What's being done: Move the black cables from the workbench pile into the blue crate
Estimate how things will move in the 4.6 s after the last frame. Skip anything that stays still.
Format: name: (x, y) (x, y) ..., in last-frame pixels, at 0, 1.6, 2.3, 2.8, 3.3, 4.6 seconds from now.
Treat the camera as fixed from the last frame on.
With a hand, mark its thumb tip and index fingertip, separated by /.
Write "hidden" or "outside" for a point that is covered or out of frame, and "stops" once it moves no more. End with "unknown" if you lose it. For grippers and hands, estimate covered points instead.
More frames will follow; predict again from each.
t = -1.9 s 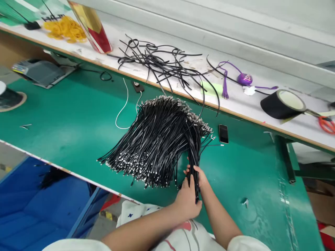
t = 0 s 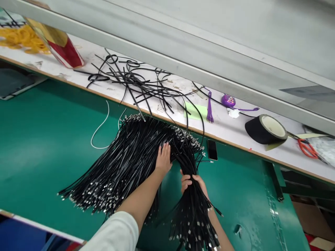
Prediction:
left hand: (171, 161)/(170, 145) (167, 154)/(168, 144) (167, 167)/(167, 149) outside unknown

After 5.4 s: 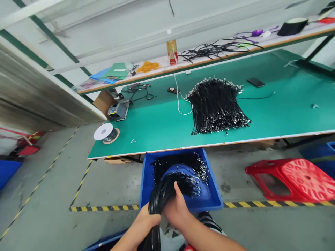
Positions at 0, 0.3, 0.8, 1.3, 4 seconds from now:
bundle of black cables: (162, 197) (155, 196) (159, 190) (157, 191) (178, 166)
left hand: (159, 221)/(159, 214) (149, 210)/(149, 206) (149, 203)/(150, 200) (151, 203)/(151, 200) (168, 171)/(168, 168)
right hand: (173, 182)/(160, 187) (175, 187)/(163, 184) (181, 181)/(175, 174) (182, 179)/(171, 174) unknown

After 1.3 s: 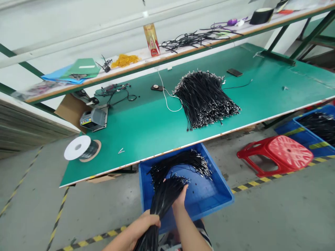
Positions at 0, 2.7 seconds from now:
bundle of black cables: (161, 204) (178, 167)
left hand: (158, 222)/(157, 219) (168, 175)/(168, 173)

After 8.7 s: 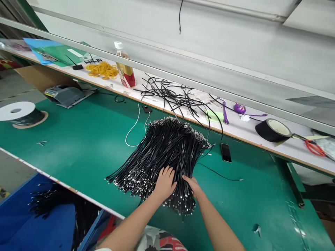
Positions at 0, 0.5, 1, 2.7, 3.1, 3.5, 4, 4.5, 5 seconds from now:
left hand: (175, 180)/(175, 171) (166, 169)/(169, 162) (164, 172)/(169, 164) (188, 177)/(180, 171) unknown
right hand: (182, 176)/(183, 174) (185, 176)/(184, 176) (198, 175)/(197, 175) (194, 175)/(196, 173) (182, 174)/(179, 175) (181, 175)/(180, 175) (183, 180)/(181, 182) (182, 186)/(178, 183) (183, 189)/(182, 192)

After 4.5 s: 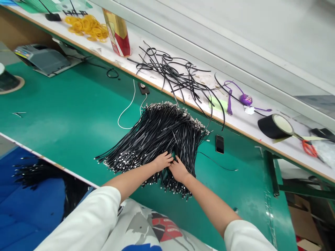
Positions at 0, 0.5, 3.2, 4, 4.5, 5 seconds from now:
bundle of black cables: hidden (184, 153) (177, 161) (179, 162) (197, 162) (205, 163)
left hand: (167, 170)/(173, 168) (162, 172)/(164, 172) unknown
right hand: (172, 171)/(169, 168) (172, 174)/(171, 177) (178, 159)/(176, 156) (180, 160)/(177, 162) (197, 158)/(196, 160) (208, 166)/(205, 163)

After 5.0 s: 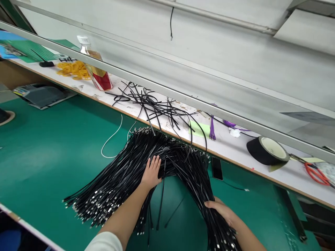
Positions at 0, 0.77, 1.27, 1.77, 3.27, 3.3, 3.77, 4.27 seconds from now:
bundle of black cables: (203, 197) (207, 203) (214, 218) (196, 228) (201, 204) (201, 205) (205, 218) (203, 221)
left hand: (162, 176)/(161, 159) (162, 177)/(160, 159) (162, 176)/(160, 159) (161, 176)/(161, 158) (161, 178)/(165, 162) (161, 178)/(165, 162) (168, 191)/(170, 174) (209, 208)/(208, 213)
right hand: (204, 203)/(202, 198) (212, 223)/(207, 211) outside/(221, 238) outside/(202, 246) (183, 181)/(179, 178) (183, 182)/(179, 179) (241, 227)/(235, 227) (213, 206)/(200, 212)

